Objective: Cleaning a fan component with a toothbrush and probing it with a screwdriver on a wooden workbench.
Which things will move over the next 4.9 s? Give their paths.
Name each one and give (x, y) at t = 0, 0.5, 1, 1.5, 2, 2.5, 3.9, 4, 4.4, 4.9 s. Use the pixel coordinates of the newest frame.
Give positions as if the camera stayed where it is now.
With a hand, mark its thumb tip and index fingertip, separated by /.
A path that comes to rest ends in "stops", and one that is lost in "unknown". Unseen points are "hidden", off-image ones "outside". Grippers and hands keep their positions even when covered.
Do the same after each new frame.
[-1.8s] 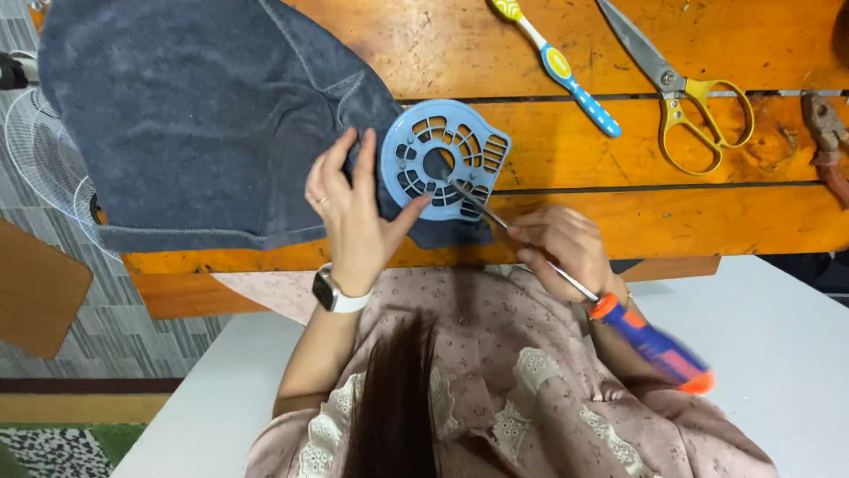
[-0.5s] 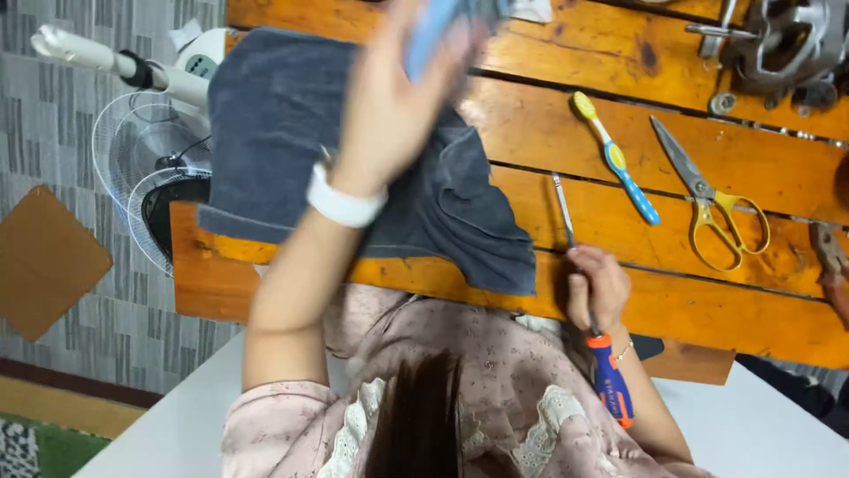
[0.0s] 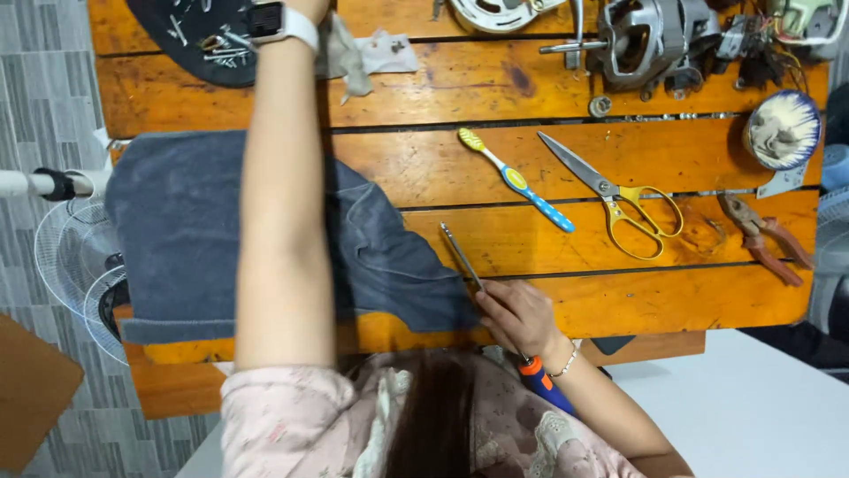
blue plastic fan cover: (316, 37) outside stops
blue and orange screwdriver: (511, 339) (528, 326) (539, 321) (543, 321) (541, 316) (542, 280) (506, 291) (507, 286) (540, 287) (531, 283)
dark gray towel: (239, 242) (239, 242) (239, 242) (239, 242) (239, 242) (239, 242) (239, 242) (239, 242) (271, 258) (275, 232)
white plastic motor housing: (501, 13) (501, 13) (496, 9) (449, 5) outside stops
right hand: (486, 317)/(482, 292) (499, 298)/(492, 277) (510, 287)/(500, 269) (514, 281)/(503, 265) (508, 277)/(497, 264) (518, 248)/(519, 233) (484, 258)/(479, 237) (486, 249)/(477, 235) (510, 256)/(491, 236) (496, 253)/(493, 240)

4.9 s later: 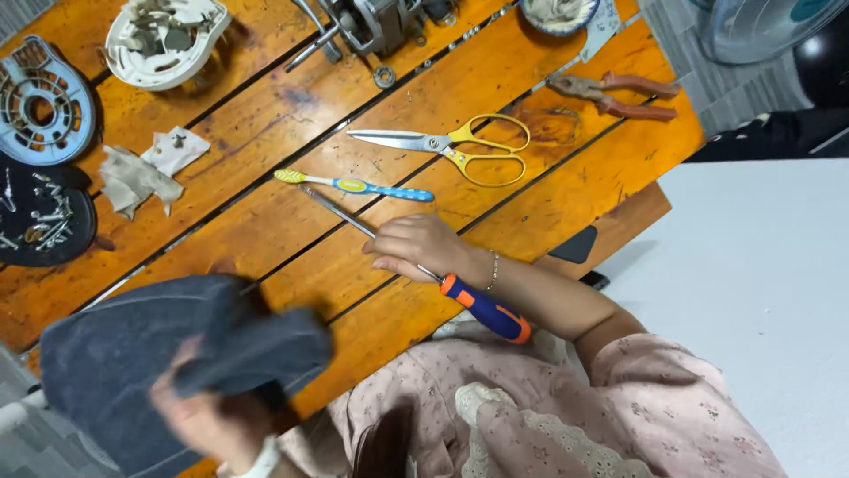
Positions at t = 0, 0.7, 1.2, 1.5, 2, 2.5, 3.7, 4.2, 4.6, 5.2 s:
blue and orange screwdriver: (422, 268) (516, 194) (541, 157) (550, 151) (558, 148) (565, 151) (566, 157) (545, 153) (530, 159) (555, 157)
dark gray towel: (166, 361) (163, 375) (152, 379) stops
left hand: (238, 378)/(221, 360) (256, 353)/(209, 340) (250, 351)/(205, 342) (249, 351)/(204, 343) (249, 350)/(204, 343) (247, 350)/(204, 343) (246, 351)/(203, 343) (233, 344)/(198, 334) (459, 120)/(460, 79) (469, 51)/(476, 21)
right hand: (372, 263)/(367, 251) (474, 149)/(447, 149) (497, 97)/(461, 127) (528, 89)/(487, 112) (533, 88)/(493, 109) (551, 86)/(505, 106) (547, 91)/(504, 117) (519, 88)/(489, 112) (508, 86)/(483, 118) (532, 78)/(504, 113)

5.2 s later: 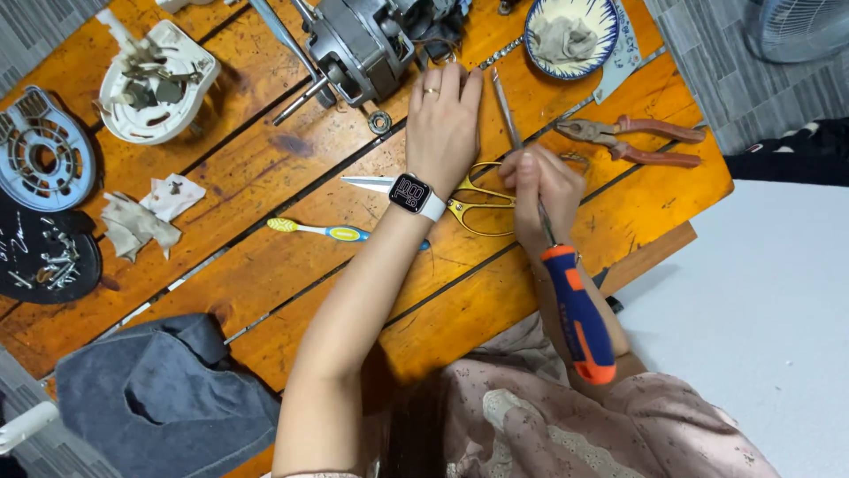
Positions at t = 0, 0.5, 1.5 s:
blue and orange screwdriver: (549, 232) (553, 239) (525, 236)
left hand: (469, 99)/(476, 67) (468, 112)/(463, 83) (320, 111)/(300, 84)
right hand: (525, 153)/(499, 177) (545, 164)/(505, 174) (508, 170)/(482, 173)

